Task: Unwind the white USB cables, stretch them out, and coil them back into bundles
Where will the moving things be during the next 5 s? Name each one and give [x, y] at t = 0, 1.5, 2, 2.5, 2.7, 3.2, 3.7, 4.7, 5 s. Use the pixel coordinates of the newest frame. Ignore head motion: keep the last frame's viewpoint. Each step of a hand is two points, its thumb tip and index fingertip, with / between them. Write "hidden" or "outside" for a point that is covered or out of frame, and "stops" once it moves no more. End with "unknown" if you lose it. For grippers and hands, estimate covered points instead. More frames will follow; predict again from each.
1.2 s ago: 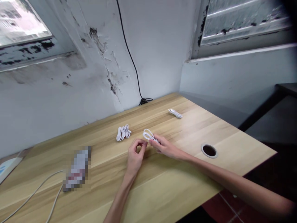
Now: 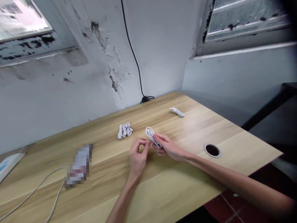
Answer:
white USB cable: [153, 137] [152, 140] [149, 143] [149, 142] [148, 144] [148, 144] [149, 145] stops
right hand: [154, 136]/[153, 144] [154, 143]/[157, 144] [152, 146]/[156, 145] [152, 146]/[153, 145] [153, 147]/[152, 146] [156, 145]/[154, 147] [152, 149]/[155, 146] [151, 145]/[153, 145] [150, 146]/[155, 145]

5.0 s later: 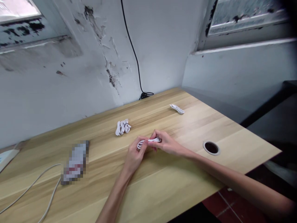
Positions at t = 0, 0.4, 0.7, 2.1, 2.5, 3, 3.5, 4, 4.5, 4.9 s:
white USB cable: [149, 142] [148, 141] [149, 141] [148, 145] [147, 147] [145, 148] [141, 136] [131, 118] [129, 120] [129, 117]
left hand: [148, 141]/[149, 142] [147, 140]/[148, 139] [147, 141]/[150, 142] [149, 145]/[152, 142] [148, 147]/[153, 144] [148, 147]/[153, 146] [139, 139]/[141, 137] [131, 125]/[133, 123] [133, 124]/[132, 124] [134, 122]/[132, 121]
right hand: [148, 143]/[153, 142] [149, 142]/[151, 142] [150, 142]/[152, 143] [151, 142]/[152, 144] [150, 143]/[152, 146] [150, 144]/[154, 148] [153, 132]/[152, 133] [156, 125]/[156, 130] [154, 126]/[154, 131] [159, 123]/[158, 127]

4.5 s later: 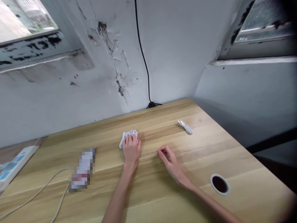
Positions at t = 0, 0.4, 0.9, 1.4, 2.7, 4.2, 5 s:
white USB cable: [186, 127] [186, 127] [185, 125] [174, 134] [157, 148] [162, 145] [159, 145]
left hand: [138, 139]/[137, 138] [140, 138]/[137, 135] [140, 139]/[140, 137] [151, 143]/[152, 144] [154, 145]/[155, 148] [159, 149]/[158, 150] [158, 148]/[156, 148]
right hand: [160, 150]/[159, 154] [165, 147]/[164, 150] [183, 128]/[187, 126] [177, 134]/[176, 142] [157, 156]/[157, 157] unknown

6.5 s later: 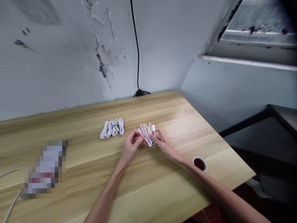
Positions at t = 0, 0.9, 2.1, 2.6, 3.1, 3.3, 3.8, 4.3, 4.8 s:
white USB cable: [147, 134] [146, 149] hidden [129, 169] [151, 207] [149, 205] [150, 187] [149, 184] [147, 183]
left hand: [144, 136]/[143, 138] [121, 155]/[119, 156] unknown
right hand: [152, 135]/[152, 133] [173, 132]/[168, 136] unknown

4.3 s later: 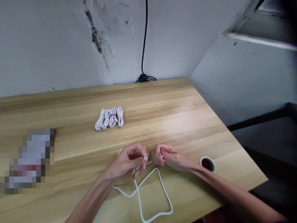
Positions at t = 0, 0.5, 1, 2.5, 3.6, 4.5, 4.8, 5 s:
white USB cable: [153, 192] [151, 192] [151, 192] [141, 195] [138, 184] [130, 191] [134, 187] [137, 180]
left hand: [145, 161]/[144, 160] [148, 163]/[146, 164] [146, 163]/[143, 162] [99, 218]/[103, 207] [102, 213]/[103, 202] outside outside/[79, 220] outside/[80, 220]
right hand: [160, 152]/[161, 163] [159, 155]/[160, 168] [158, 154]/[159, 165] [168, 150]/[165, 151] [163, 153]/[170, 157] [161, 208]/[162, 192] [160, 210]/[163, 196] [163, 190]/[164, 194]

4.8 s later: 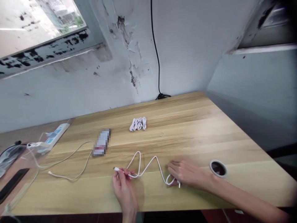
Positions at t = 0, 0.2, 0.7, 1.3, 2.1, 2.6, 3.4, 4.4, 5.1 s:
white USB cable: [151, 164] [152, 160] [156, 160] [148, 162] [155, 161] [159, 152] [166, 147] [168, 154] [168, 148]
left hand: [122, 170]/[123, 171] [122, 170]/[123, 171] [122, 171]/[123, 171] [124, 170]/[125, 170] [124, 171]/[125, 171] [129, 168]/[128, 167] [153, 140]/[151, 141] [151, 141]/[149, 141] [167, 152]/[165, 148]
right hand: [168, 184]/[171, 178] [170, 172]/[172, 177] [171, 147]/[166, 155] [157, 158]/[157, 154] [162, 142]/[161, 147] [165, 139]/[167, 144] [165, 139]/[162, 138] [161, 143]/[165, 150] [174, 134]/[169, 146]

